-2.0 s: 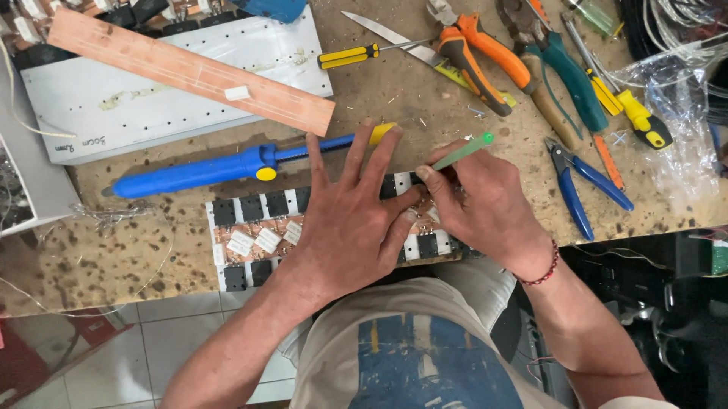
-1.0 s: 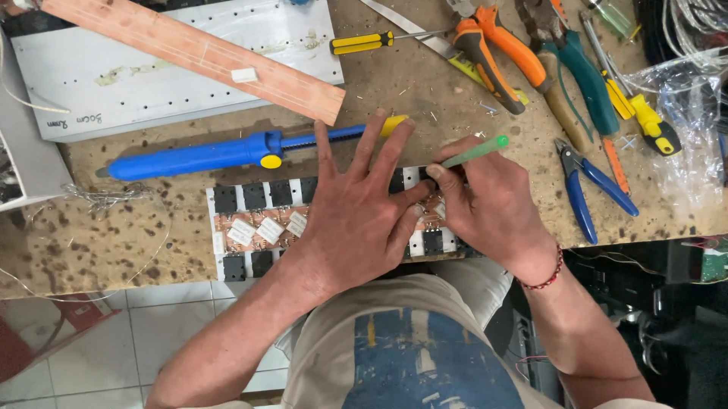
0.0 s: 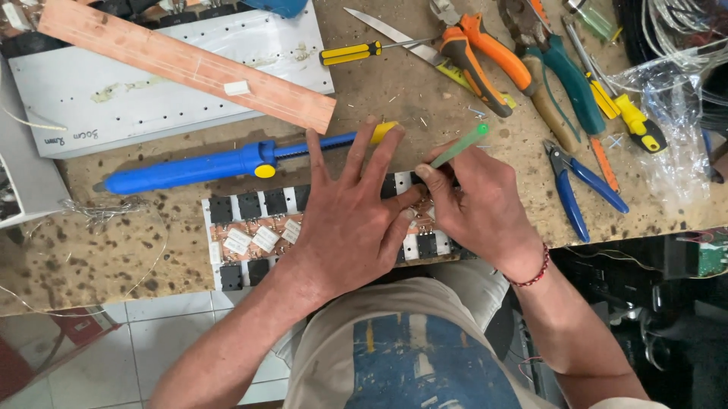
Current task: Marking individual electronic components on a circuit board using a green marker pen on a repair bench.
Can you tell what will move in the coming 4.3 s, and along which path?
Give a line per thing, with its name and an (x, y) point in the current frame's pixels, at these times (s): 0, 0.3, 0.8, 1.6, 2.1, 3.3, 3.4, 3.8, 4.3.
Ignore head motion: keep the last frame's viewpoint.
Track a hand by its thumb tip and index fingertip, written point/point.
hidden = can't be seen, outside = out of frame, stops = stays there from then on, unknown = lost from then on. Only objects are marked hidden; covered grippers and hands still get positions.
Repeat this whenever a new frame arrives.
green marker pen: (455, 148) (510, 139) (558, 151) (504, 154) (494, 148) stops
left hand: (409, 216)/(420, 194) (410, 217)/(422, 196) (433, 218)/(437, 193) (456, 204)/(464, 178) (457, 202)/(467, 172) stops
right hand: (426, 167)/(430, 160) (449, 157)/(451, 154) (493, 161)/(492, 156) (468, 162)/(474, 155) (465, 160)/(468, 155) stops

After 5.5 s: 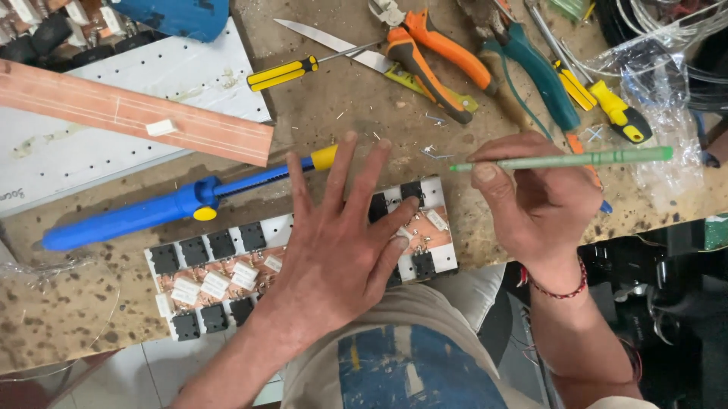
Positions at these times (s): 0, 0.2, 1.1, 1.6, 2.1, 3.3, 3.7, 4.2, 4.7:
green marker pen: (560, 160) (570, 178) (452, 193) (404, 219) (412, 201) (371, 196) (358, 213) (351, 209) (358, 208)
left hand: (405, 239)/(414, 202) (395, 246)/(409, 204) (373, 240)/(379, 200) (370, 237)/(374, 204) (368, 240)/(375, 208) (330, 262)/(326, 227) (320, 256)/(330, 225) stops
right hand: (476, 168)/(479, 159) (501, 171)/(485, 165) (404, 199)/(400, 182) (367, 210)/(373, 196) (377, 205)/(378, 193) (334, 212)/(337, 200) (327, 221)/(329, 205) (322, 216)/(326, 208) (323, 214)/(329, 208)

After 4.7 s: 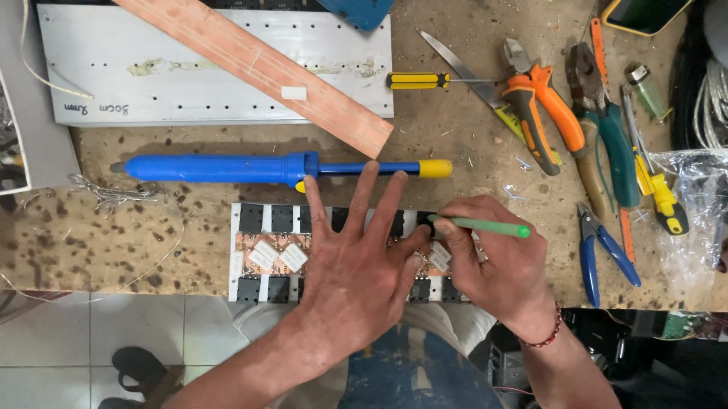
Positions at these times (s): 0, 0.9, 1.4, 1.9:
green marker pen: (479, 225) (606, 261) (549, 274) (526, 255)
circuit board with black transistors and white resistors: (364, 256) (364, 256) (378, 254) (379, 255)
left hand: (419, 254)/(428, 232) (269, 281)/(275, 244) (240, 292)/(232, 263) (236, 293)/(220, 255)
right hand: (444, 221)/(444, 217) (595, 267)/(578, 263) (522, 275)/(524, 265) (499, 257)/(515, 247)

